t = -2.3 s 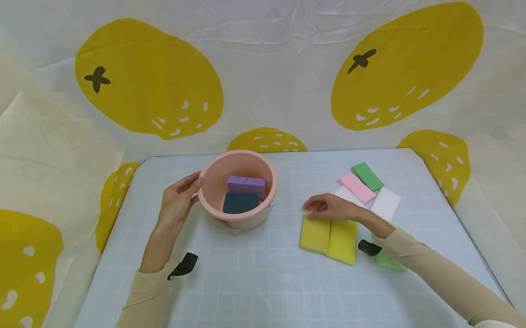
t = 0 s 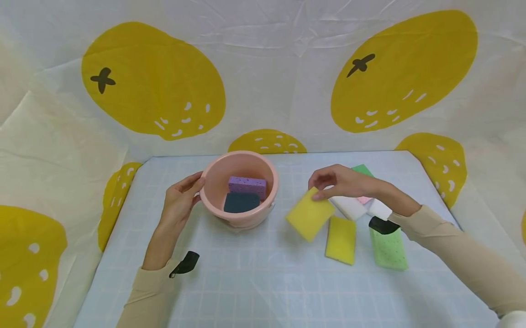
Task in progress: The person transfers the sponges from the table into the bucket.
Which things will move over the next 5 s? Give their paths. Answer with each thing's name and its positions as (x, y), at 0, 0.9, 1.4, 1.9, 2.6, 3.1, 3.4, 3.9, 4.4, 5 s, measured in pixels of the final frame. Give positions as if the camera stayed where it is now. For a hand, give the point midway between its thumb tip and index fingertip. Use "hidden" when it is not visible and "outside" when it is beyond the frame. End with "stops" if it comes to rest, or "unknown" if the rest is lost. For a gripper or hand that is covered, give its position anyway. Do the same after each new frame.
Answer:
yellow sponge: (310, 215) (284, 188) (265, 177) (251, 181) (242, 193) (239, 198) stops
right hand: (313, 197) (290, 169) (274, 160) (258, 164) (242, 179) (236, 185) (240, 188) (242, 188) (246, 175) (262, 168)

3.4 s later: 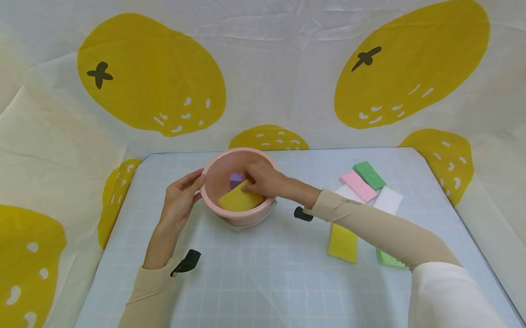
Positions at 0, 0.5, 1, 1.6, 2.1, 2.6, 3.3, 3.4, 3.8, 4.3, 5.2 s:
right hand: (241, 186) (244, 186) (247, 173) (264, 165) (284, 160) (302, 164) (325, 171) (327, 173) (339, 181) (353, 192) (354, 200)

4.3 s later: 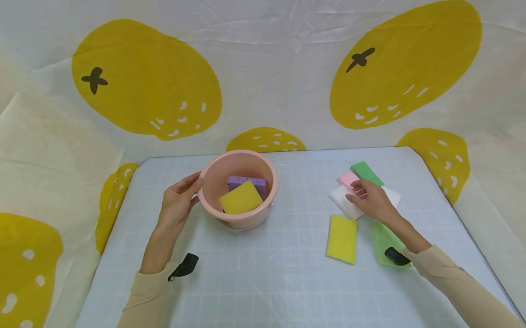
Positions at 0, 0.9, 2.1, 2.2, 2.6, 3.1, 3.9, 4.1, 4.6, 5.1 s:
white sponge: (346, 203) (344, 202) (345, 190) (344, 188) (337, 179) (322, 170) (293, 161) (285, 160) (261, 163) (244, 170)
right hand: (350, 193) (351, 200) (350, 184) (349, 182) (344, 173) (330, 164) (299, 153) (292, 152) (269, 155) (250, 162)

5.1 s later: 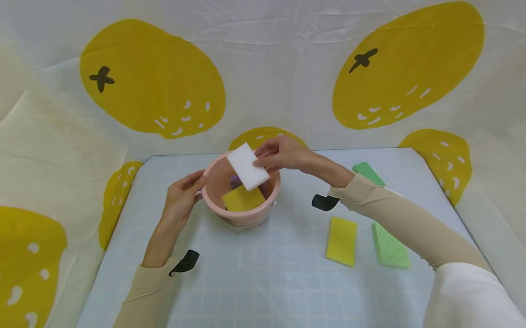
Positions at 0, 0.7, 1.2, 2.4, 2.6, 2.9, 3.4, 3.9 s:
white sponge: (248, 167) (234, 182) (230, 189) stops
right hand: (254, 161) (237, 176) (226, 179) (240, 175) (245, 173) (253, 169) (271, 160) (292, 158)

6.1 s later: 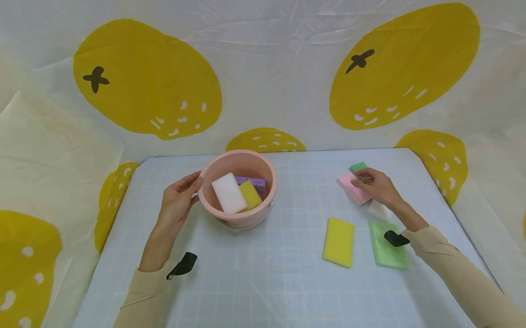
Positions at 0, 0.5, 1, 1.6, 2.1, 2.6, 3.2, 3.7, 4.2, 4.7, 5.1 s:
pink sponge: (354, 189) (352, 190) (350, 192) (349, 193) (348, 188) (344, 181) (336, 171) (325, 162) (308, 156) (284, 154) (269, 154)
right hand: (355, 178) (356, 185) (354, 187) (353, 186) (353, 181) (350, 174) (342, 163) (332, 155) (314, 149) (289, 146) (274, 147)

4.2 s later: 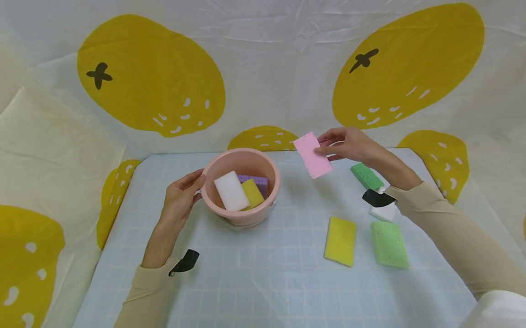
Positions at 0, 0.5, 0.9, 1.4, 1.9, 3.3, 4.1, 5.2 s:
pink sponge: (312, 155) (289, 152) (275, 153) (259, 162) (249, 169) (247, 174) stops
right hand: (317, 148) (293, 145) (277, 146) (260, 155) (249, 162) (246, 166) (277, 163) (326, 182)

